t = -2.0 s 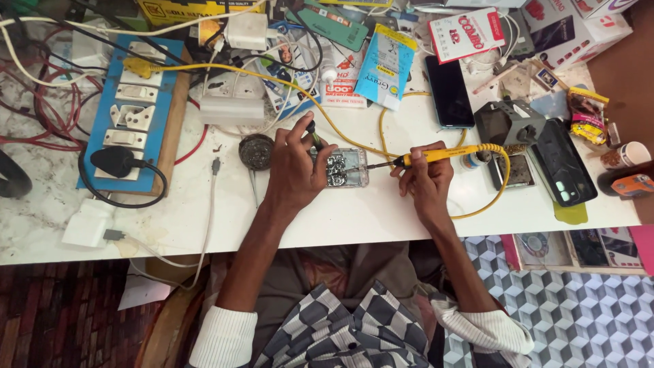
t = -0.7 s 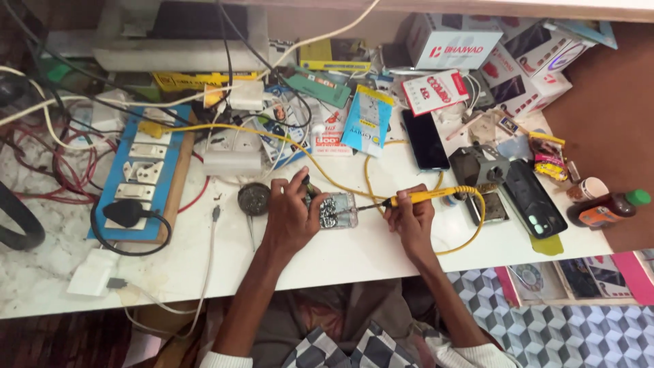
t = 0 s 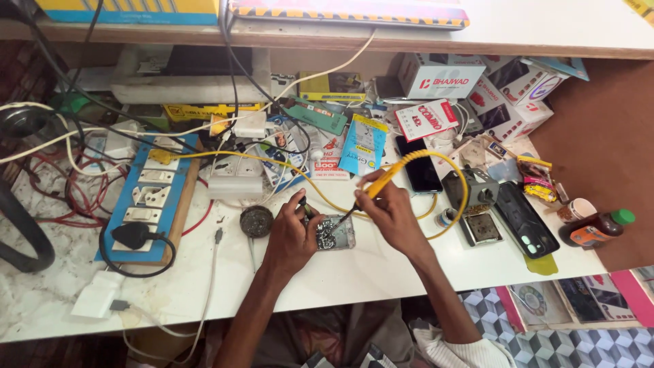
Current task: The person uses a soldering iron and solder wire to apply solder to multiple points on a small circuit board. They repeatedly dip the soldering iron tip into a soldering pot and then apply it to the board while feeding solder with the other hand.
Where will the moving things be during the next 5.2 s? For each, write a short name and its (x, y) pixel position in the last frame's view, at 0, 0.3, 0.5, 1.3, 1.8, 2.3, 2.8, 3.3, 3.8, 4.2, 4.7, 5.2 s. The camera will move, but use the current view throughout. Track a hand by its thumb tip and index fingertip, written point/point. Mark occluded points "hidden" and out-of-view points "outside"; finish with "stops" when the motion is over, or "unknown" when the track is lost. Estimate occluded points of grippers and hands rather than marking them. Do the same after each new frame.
yellow soldering iron: (376, 187) (372, 189) (375, 192) (381, 186) (414, 214) (415, 208) (421, 219) (416, 217) (414, 218) (410, 217) (411, 221) (425, 220)
small black and green screwdriver: (308, 211) (307, 210) (307, 209) (303, 207) (306, 207) (309, 214) (312, 213) (304, 191) (306, 198) (315, 204) stops
left hand: (319, 218)/(300, 191) (318, 218)/(300, 192) (318, 215)/(300, 189) (317, 213)/(295, 186) (317, 214)/(296, 188) (312, 221)/(314, 206) (309, 222)/(314, 219) (311, 194)/(297, 170) (315, 205)/(302, 179) (319, 211)/(312, 186) stops
right hand: (359, 194)/(364, 188) (350, 194)/(356, 198) (361, 190)/(365, 198) (366, 183)/(372, 197) (417, 200)/(408, 213) (420, 198)/(407, 206) (426, 208)/(413, 216) (418, 205)/(404, 215) (417, 205)/(407, 223) (413, 206)/(405, 219) (415, 209)/(406, 220) (429, 208)/(418, 220)

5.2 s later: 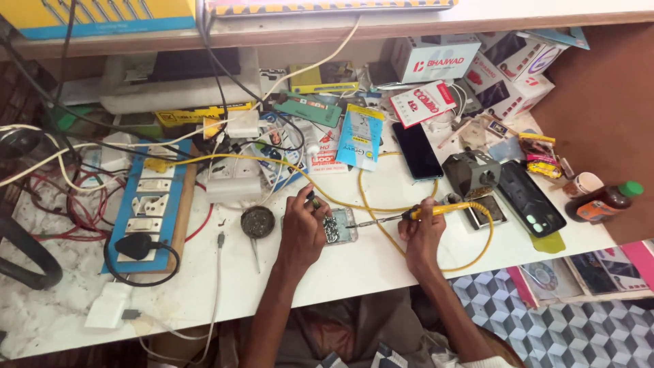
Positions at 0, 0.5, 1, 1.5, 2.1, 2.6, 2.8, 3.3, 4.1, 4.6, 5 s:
yellow soldering iron: (427, 211) (438, 208) (450, 194) (442, 222) (448, 217) (426, 206) (420, 202) (418, 205) (407, 204) stops
small black and green screwdriver: (315, 203) (305, 201) (303, 212) (299, 213) (301, 211) (305, 209) stops
left hand: (323, 208)/(315, 187) (313, 205)/(295, 181) (313, 214)/(299, 194) (307, 221)/(293, 199) (309, 215)/(292, 191) (312, 215)/(299, 192) (314, 211)/(300, 194) (316, 210)/(305, 189) (313, 221)/(309, 190) (311, 222)/(308, 191) (312, 220)/(303, 191)
right hand: (430, 199)/(420, 211) (446, 199)/(430, 200) (459, 186)/(442, 191) (451, 212)/(440, 220) (462, 207)/(443, 207) (428, 191)/(417, 206) (419, 191)/(410, 202) (414, 194)/(408, 204) (405, 193)/(400, 205) stops

